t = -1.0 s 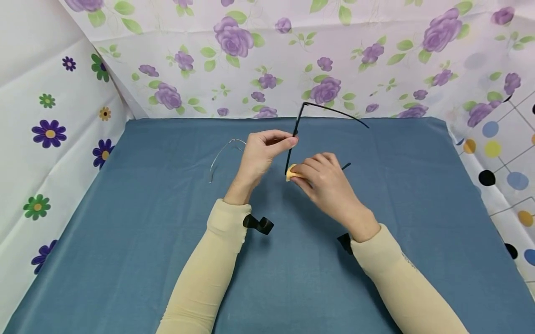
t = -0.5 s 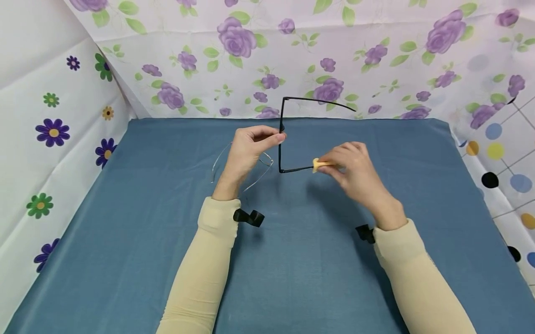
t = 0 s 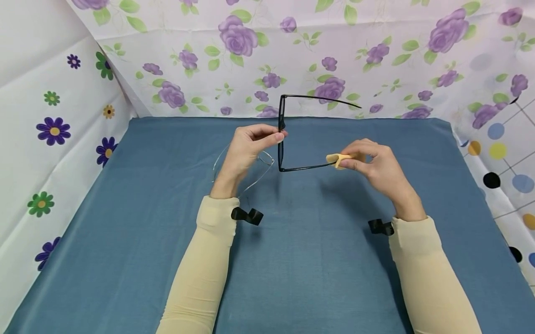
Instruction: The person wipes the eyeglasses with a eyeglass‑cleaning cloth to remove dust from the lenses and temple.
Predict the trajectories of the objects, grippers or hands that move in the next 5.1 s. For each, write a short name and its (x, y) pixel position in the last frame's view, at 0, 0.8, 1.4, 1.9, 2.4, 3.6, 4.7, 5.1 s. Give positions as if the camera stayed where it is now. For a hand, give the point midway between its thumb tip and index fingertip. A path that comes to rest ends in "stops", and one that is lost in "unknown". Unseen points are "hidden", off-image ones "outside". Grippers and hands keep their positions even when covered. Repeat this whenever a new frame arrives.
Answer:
black sunglasses: (282, 131) (285, 128) (283, 125) (296, 131) (298, 132) (312, 136) stops
yellow cleaning cloth: (337, 161) (342, 155) (358, 147) (333, 154) (350, 147) (317, 159) (314, 152) (313, 151)
left hand: (279, 136) (283, 132) (280, 128) (291, 134) (294, 138) (308, 140) stops
right hand: (334, 162) (339, 157) (355, 141) (336, 145) (353, 139) (305, 163) (302, 159) (302, 157)

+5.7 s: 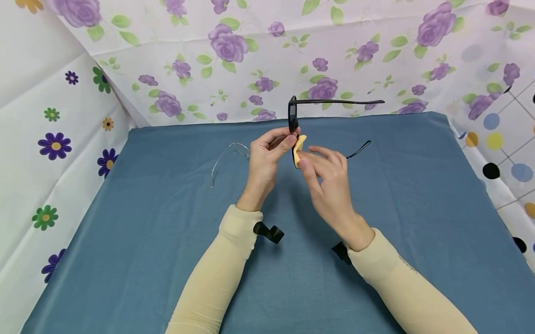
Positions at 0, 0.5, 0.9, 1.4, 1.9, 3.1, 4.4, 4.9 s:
black sunglasses: (294, 130) (303, 134) (310, 136) (319, 133) (312, 141) (309, 153) (323, 140) (301, 144)
yellow cleaning cloth: (298, 150) (302, 161) (315, 155) (333, 143) (334, 142) (322, 153) (310, 150) (311, 147)
left hand: (292, 135) (299, 140) (308, 144) (291, 127) (289, 128) (290, 138) (300, 142) (289, 136)
right hand: (296, 158) (296, 161) (311, 160) (328, 155) (323, 158) (319, 151) (305, 154) (305, 155)

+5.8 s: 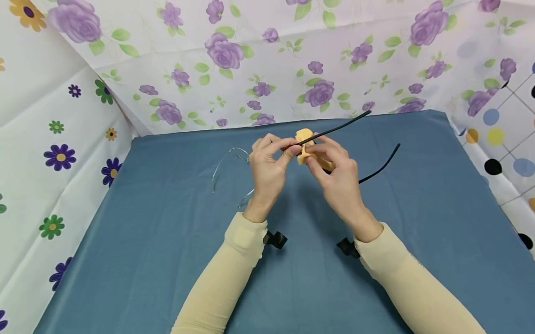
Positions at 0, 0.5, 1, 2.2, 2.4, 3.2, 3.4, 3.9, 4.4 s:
black sunglasses: (316, 144) (309, 155) (301, 159) (296, 160) (293, 156) (290, 151) (295, 150) (296, 149) (288, 150)
yellow cleaning cloth: (306, 147) (297, 152) (309, 154) (307, 161) (302, 160) (300, 158) (306, 153) (314, 149) (304, 162)
left hand: (296, 145) (285, 140) (291, 145) (278, 138) (272, 136) (269, 135) (273, 138) (278, 141) (271, 138)
right hand: (301, 156) (295, 166) (303, 159) (302, 161) (298, 163) (296, 166) (299, 161) (309, 159) (302, 169)

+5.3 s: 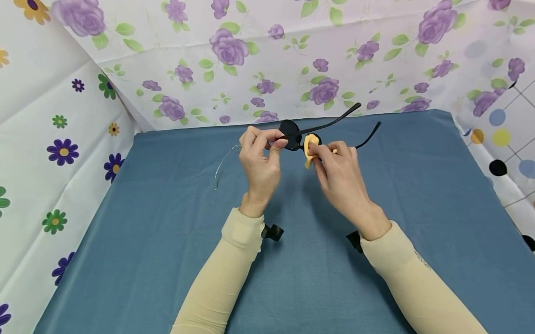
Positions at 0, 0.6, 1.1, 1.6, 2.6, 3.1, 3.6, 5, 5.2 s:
black sunglasses: (301, 146) (299, 148) (290, 152) (292, 150) (288, 155) (285, 158) (279, 145) (287, 141) (290, 141)
yellow cleaning cloth: (310, 148) (315, 153) (303, 169) (305, 155) (333, 144) (342, 141) (356, 139) (337, 138) (336, 143)
left hand: (282, 139) (286, 140) (280, 138) (281, 138) (271, 131) (274, 132) (278, 119) (309, 122) (312, 125)
right hand: (306, 157) (311, 160) (301, 173) (307, 156) (341, 134) (348, 131) (363, 129) (339, 139) (337, 142)

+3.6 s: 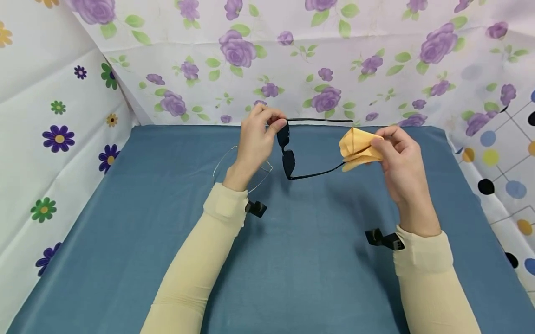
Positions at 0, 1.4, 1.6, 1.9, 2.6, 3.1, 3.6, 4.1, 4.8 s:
black sunglasses: (285, 148) (291, 145) (293, 145) (298, 149) (306, 151) (309, 149) (315, 151) (304, 150) (304, 150)
yellow cleaning cloth: (359, 148) (341, 145) (339, 150) (342, 154) (352, 153) (348, 158) (343, 163) (336, 164) (328, 164)
left hand: (283, 123) (312, 128) (314, 131) (317, 137) (326, 140) (329, 142) (334, 147) (324, 137) (250, 135)
right hand: (366, 139) (343, 146) (341, 149) (343, 151) (355, 150) (349, 158) (345, 163) (338, 164) (329, 158)

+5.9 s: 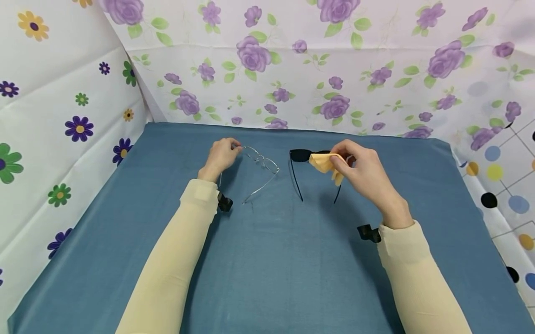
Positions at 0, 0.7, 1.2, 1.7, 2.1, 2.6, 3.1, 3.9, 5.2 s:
yellow cleaning cloth: (325, 164) (314, 164) (312, 161) (310, 159) (311, 158) (311, 156) (315, 153) (316, 147) (296, 149)
clear wire-frame eyeglasses: (261, 159) (259, 158) (260, 154) (266, 154) (276, 152) (285, 153) (291, 160) (300, 165) (294, 175)
left hand: (240, 147) (241, 146) (245, 137) (254, 138) (263, 140) (268, 140) (272, 139) (283, 141) (281, 147)
right hand: (325, 158) (313, 157) (311, 153) (310, 149) (311, 147) (312, 145) (315, 142) (319, 140) (290, 154)

